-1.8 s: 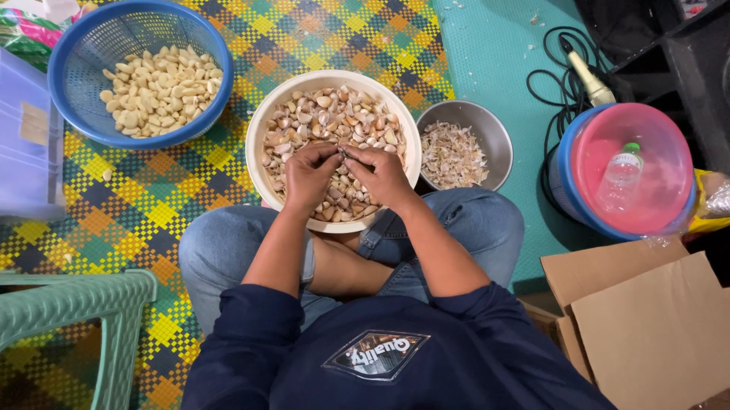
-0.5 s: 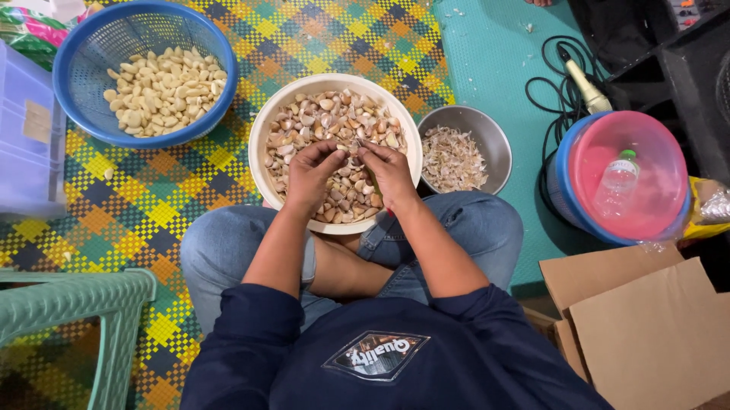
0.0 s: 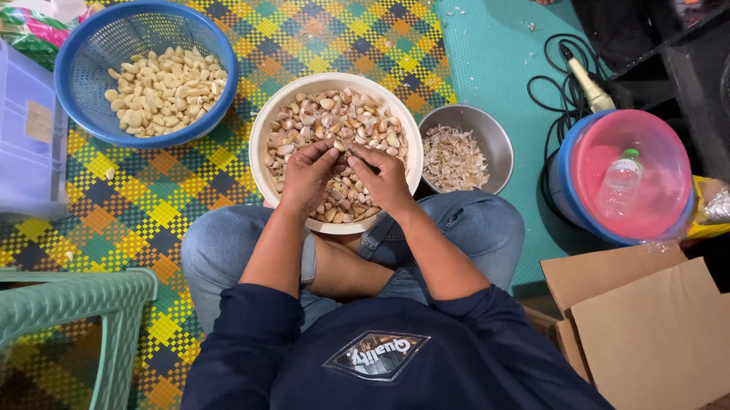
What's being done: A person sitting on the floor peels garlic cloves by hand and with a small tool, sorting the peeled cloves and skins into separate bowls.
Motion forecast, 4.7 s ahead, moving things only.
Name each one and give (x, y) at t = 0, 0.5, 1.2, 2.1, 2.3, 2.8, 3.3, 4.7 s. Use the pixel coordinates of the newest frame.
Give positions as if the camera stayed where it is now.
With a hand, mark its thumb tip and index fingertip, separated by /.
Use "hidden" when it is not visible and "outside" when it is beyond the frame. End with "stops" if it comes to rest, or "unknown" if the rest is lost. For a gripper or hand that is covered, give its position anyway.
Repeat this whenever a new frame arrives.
blue plastic colander: (146, 74) (146, 74) (146, 74) (146, 74) (146, 74) (146, 74) (159, 76) (167, 138)
small yellow-handled knife: (355, 151) (353, 155) (353, 154) (358, 148) (376, 140) (381, 137) (397, 140) (492, 131)
left hand: (335, 152)/(335, 144) (335, 151)/(330, 144) (330, 149)/(330, 140) (332, 151)/(332, 142) (333, 152)/(330, 143) (191, 77)/(154, 31) (239, 128)/(209, 117) (259, 166)/(230, 153)
right hand: (344, 160)/(345, 145) (343, 164)/(343, 151) (343, 165)/(344, 146) (355, 153)/(354, 141) (369, 146)/(368, 133) (378, 146)/(375, 129) (388, 141)/(389, 127) (479, 134)/(485, 133)

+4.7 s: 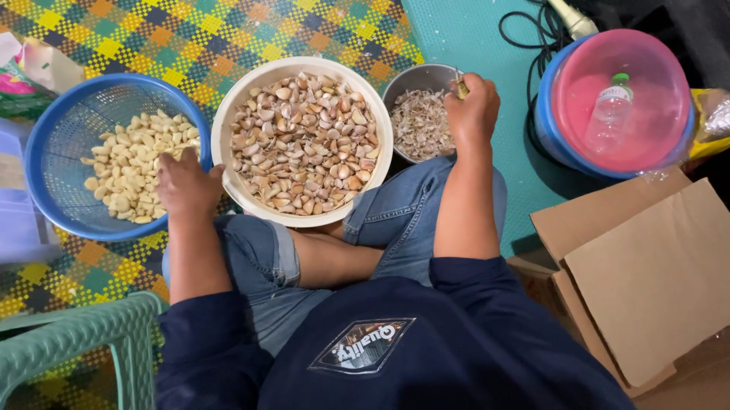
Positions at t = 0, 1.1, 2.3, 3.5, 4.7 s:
small yellow-handled knife: (462, 88) (413, 139) (360, 161) (369, 154) (372, 149)
left hand: (223, 168)/(191, 160) (281, 145)/(270, 136) (339, 143)/(331, 115) (295, 130)/(282, 118) (306, 135)/(305, 137)
right hand: (449, 93)/(455, 91) (400, 94)/(397, 94) (362, 117)/(334, 146) (362, 112)/(340, 124) (362, 109)/(348, 120)

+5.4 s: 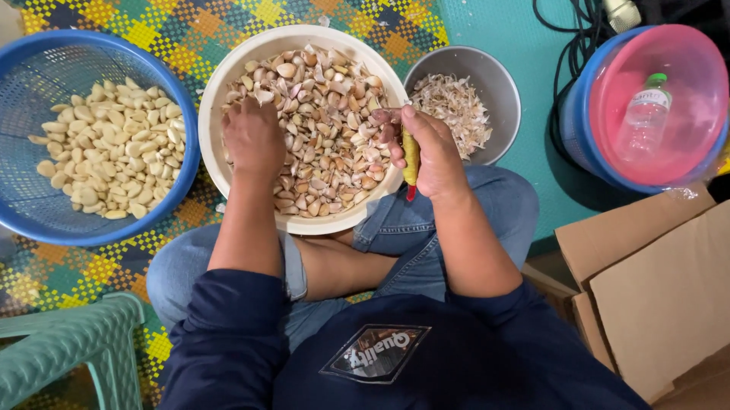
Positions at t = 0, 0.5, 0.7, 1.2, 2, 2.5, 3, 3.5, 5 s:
left hand: (267, 124)/(268, 122) (320, 132)/(316, 117) (339, 155)/(357, 130) (345, 169)/(348, 155) (291, 131)/(293, 129) (288, 127)/(289, 127) (325, 151)/(327, 151) (303, 132)/(305, 128) (292, 121)/(308, 113)

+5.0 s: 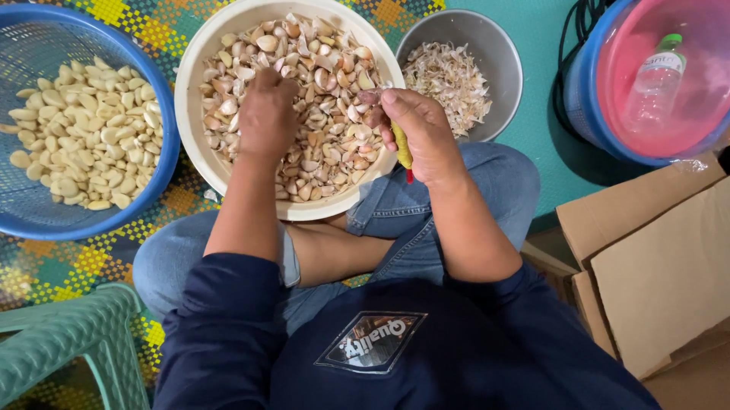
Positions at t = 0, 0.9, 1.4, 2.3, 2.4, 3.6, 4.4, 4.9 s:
left hand: (278, 105)/(294, 96) (317, 135)/(318, 143) (285, 113)/(284, 104) (354, 178)/(347, 164) (351, 167)/(347, 159) (275, 103)/(285, 96) (292, 100)/(298, 97) (321, 112)/(321, 111)

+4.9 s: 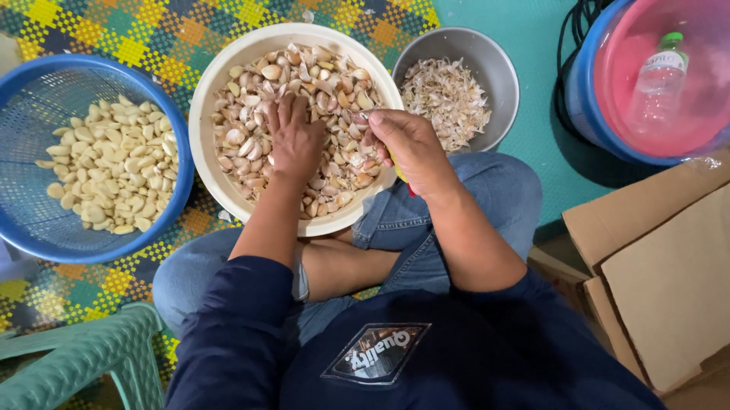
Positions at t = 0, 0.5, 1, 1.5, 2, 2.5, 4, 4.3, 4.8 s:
small yellow-handled knife: (397, 163) (393, 167) (375, 155) (359, 147) (327, 145) (321, 150) (315, 161) (313, 161) (317, 156)
garlic clove: hidden hidden (297, 103) (297, 141) (302, 142) (298, 149) (297, 152) (296, 153) (302, 151)
left hand: (317, 131)/(317, 131) (316, 127)/(310, 128) (307, 108)/(299, 99) (291, 148)/(290, 134) (295, 152)/(293, 141) (288, 147)/(286, 139) (297, 154)/(288, 140) (298, 157)/(291, 139) (301, 159)/(295, 139)
right hand: (376, 117)/(365, 127) (368, 120)/(358, 131) (352, 98)/(344, 112) (351, 108)/(338, 127) (325, 151)/(315, 136) (315, 161)/(306, 143) (308, 168)/(300, 151) (308, 166)/(300, 151) (315, 163)/(310, 146)

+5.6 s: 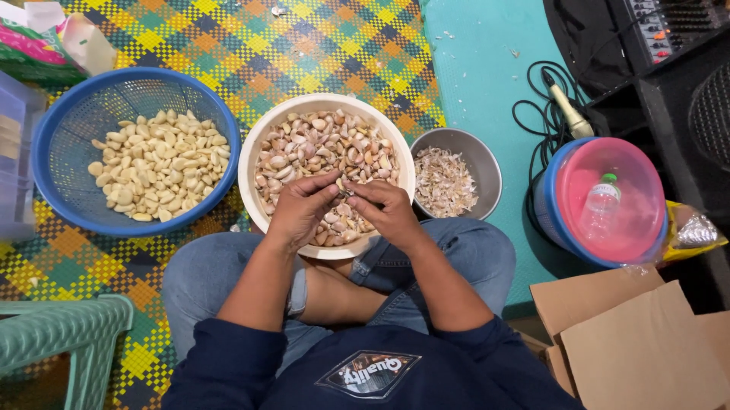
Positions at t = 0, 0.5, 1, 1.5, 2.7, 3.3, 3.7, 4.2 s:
small yellow-handled knife: (354, 191) (356, 188) (359, 188) (354, 192) (357, 189) (355, 188) (359, 187) (367, 180)
right hand: (351, 201)/(348, 184) (353, 192)/(351, 182) (354, 193)/(352, 179) (350, 198)/(344, 184) (350, 193)/(348, 178) (346, 192)/(344, 179) (354, 189)/(352, 178) (364, 185)/(362, 175)

